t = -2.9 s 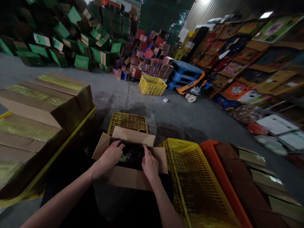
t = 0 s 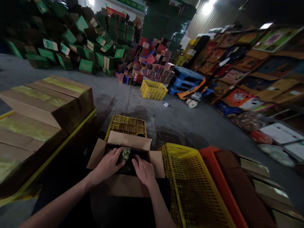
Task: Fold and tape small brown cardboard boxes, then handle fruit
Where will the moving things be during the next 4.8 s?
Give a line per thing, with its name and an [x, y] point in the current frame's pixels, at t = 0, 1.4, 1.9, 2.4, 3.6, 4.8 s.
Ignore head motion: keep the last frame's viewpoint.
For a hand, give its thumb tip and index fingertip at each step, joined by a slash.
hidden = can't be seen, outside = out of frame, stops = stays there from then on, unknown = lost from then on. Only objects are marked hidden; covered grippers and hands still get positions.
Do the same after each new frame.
left hand: [123, 161]/[124, 149] [127, 171]/[125, 153] [125, 167]/[124, 150] [124, 166]/[122, 160] [114, 169]/[122, 153] [120, 148]/[124, 146]
right hand: [133, 161]/[134, 156] [136, 162]/[132, 159] [135, 167]/[134, 154] [138, 165]/[135, 156] [129, 170]/[139, 153] [149, 156]/[146, 157]

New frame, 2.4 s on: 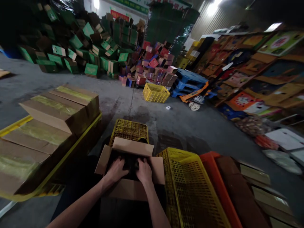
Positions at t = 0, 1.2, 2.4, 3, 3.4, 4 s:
left hand: [127, 170]/[125, 164] [118, 171]/[125, 157] [124, 153]/[128, 151] [118, 156]/[122, 149] [117, 154]/[121, 148] [114, 150]/[117, 143]
right hand: [140, 169]/[138, 160] [131, 173]/[141, 158] [150, 161]/[147, 162] [120, 173]/[121, 171] [135, 166]/[130, 163] unknown

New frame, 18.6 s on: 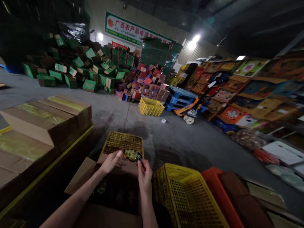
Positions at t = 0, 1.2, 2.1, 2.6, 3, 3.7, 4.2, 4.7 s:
plastic-wrapped spotted yellow-green fruit: [132, 155] [131, 159] [129, 160] [130, 159] [129, 158] [120, 179] [122, 180] [120, 177]
left hand: [120, 150]/[124, 150] [125, 160]/[126, 149] [125, 166]/[127, 150] [124, 155]/[124, 154] [123, 154]/[122, 156] [111, 173]/[113, 174] stops
right hand: [139, 161]/[138, 159] [138, 163]/[138, 161] [139, 161]/[139, 156] [140, 161]/[140, 159] [139, 161]/[139, 160] [133, 180]/[133, 178] [135, 179]/[135, 175] [131, 178]/[132, 174]

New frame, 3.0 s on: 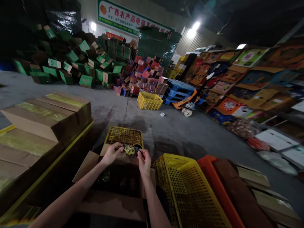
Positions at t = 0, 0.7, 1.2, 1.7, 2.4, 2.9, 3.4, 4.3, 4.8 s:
plastic-wrapped spotted yellow-green fruit: [130, 150] [123, 168] [124, 169] [123, 167] [126, 165] [126, 165] [125, 167] [125, 164] [124, 164]
left hand: [124, 147]/[123, 148] [114, 163]/[116, 164] [117, 164]/[118, 163] [115, 164]/[116, 164] [118, 163]/[119, 162] [118, 165]/[119, 155] [117, 166]/[116, 166] [117, 165]/[116, 153] [118, 166]/[115, 151]
right hand: [139, 152]/[139, 151] [134, 169]/[134, 167] [136, 167]/[136, 165] [133, 167]/[133, 164] [134, 173]/[133, 173] [135, 169]/[138, 162] [134, 170]/[133, 168] [134, 170]/[133, 169] [130, 169]/[135, 159]

